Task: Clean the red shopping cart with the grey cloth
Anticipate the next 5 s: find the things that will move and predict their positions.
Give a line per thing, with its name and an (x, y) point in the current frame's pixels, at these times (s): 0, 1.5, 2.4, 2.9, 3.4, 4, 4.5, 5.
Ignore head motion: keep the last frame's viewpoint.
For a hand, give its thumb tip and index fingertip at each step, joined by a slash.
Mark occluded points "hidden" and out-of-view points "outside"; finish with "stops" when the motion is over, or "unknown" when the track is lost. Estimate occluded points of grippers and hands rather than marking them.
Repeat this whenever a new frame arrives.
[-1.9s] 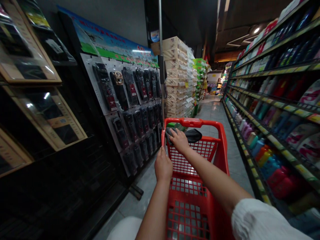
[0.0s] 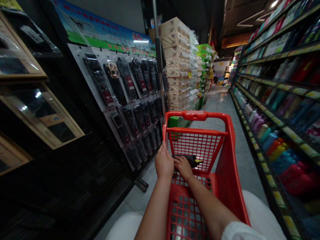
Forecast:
grey cloth: (187, 161) (198, 139) (185, 133) (210, 130) (210, 126) (207, 126) (205, 132) (200, 157)
left hand: (166, 152)/(165, 141) (163, 152)/(163, 140) (161, 153)/(161, 140) (160, 153)/(160, 140) (158, 153)/(158, 141) stops
right hand: (176, 163)/(171, 164) (187, 144)/(187, 144) (174, 131)/(172, 127) (209, 130)/(207, 127) (210, 127)/(207, 125) (211, 133)/(208, 124) (202, 141)/(207, 130) (197, 156)/(198, 149)

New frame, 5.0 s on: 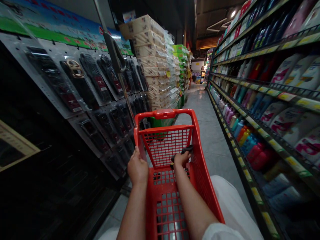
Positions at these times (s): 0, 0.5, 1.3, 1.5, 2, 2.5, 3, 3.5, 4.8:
grey cloth: (183, 155) (185, 139) (185, 135) (179, 136) (169, 149) (162, 144) (161, 158) (169, 140) (174, 140)
right hand: (180, 154)/(181, 147) (181, 146)/(184, 139) (180, 143)/(181, 134) (175, 145)/(174, 136) (169, 154)/(162, 146) (161, 145)/(155, 138) (158, 161)/(152, 158) (165, 143)/(159, 138) (172, 145)/(172, 135)

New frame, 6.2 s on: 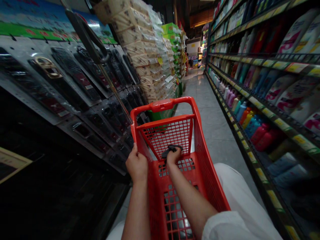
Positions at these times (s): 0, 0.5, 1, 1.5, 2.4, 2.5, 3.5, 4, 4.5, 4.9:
grey cloth: hidden (168, 154) (143, 133) (139, 135) hidden hidden (144, 145) (141, 147) (137, 143) (133, 142)

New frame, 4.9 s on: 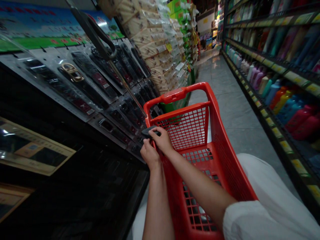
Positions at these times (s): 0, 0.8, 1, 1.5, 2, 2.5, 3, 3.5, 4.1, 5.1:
grey cloth: (150, 133) (149, 126) (149, 133) (169, 188) (164, 167) (165, 155) (163, 150) (156, 137) (159, 143) (170, 156)
left hand: (144, 139)/(150, 136) (141, 144)/(150, 137) (141, 148)/(148, 138) (138, 151)/(149, 143) (136, 152)/(148, 142) (143, 147)/(149, 141) (145, 146)/(150, 140) (145, 145)/(152, 139) stops
right hand: (151, 133)/(151, 133) (147, 128)/(150, 127) (148, 135)/(151, 134) (157, 183)/(161, 180) (159, 156)/(160, 157) (162, 152)/(159, 154) (161, 146)/(161, 142) (157, 138)/(156, 134) (160, 148)/(159, 146) unknown

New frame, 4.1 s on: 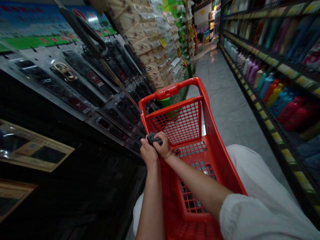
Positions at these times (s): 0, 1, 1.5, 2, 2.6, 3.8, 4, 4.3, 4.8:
grey cloth: (154, 139) (166, 152) (171, 156) (171, 153) (171, 149) (187, 145) (177, 148) (173, 150) (180, 169)
left hand: (141, 139)/(148, 136) (141, 139)/(148, 134) (142, 139)/(148, 134) (151, 140)/(150, 133) (153, 145)/(150, 135) (154, 145)/(150, 135) (153, 146)/(149, 135) (151, 147)/(147, 137) (150, 149)/(146, 137)

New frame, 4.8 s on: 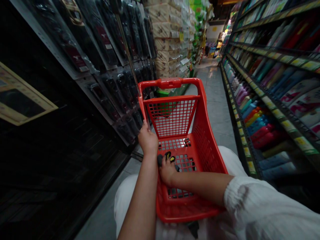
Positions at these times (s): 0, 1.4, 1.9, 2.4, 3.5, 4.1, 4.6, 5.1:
grey cloth: (166, 161) (189, 134) (189, 137) (190, 141) (166, 149) (188, 136) (160, 137) (162, 145)
left hand: (149, 131)/(147, 118) (157, 130)/(156, 121) (159, 130)/(161, 124) (160, 129)/(162, 126) (158, 128)/(161, 122) (153, 127)/(153, 117) stops
right hand: (162, 168)/(160, 165) (187, 138)/(187, 138) unknown

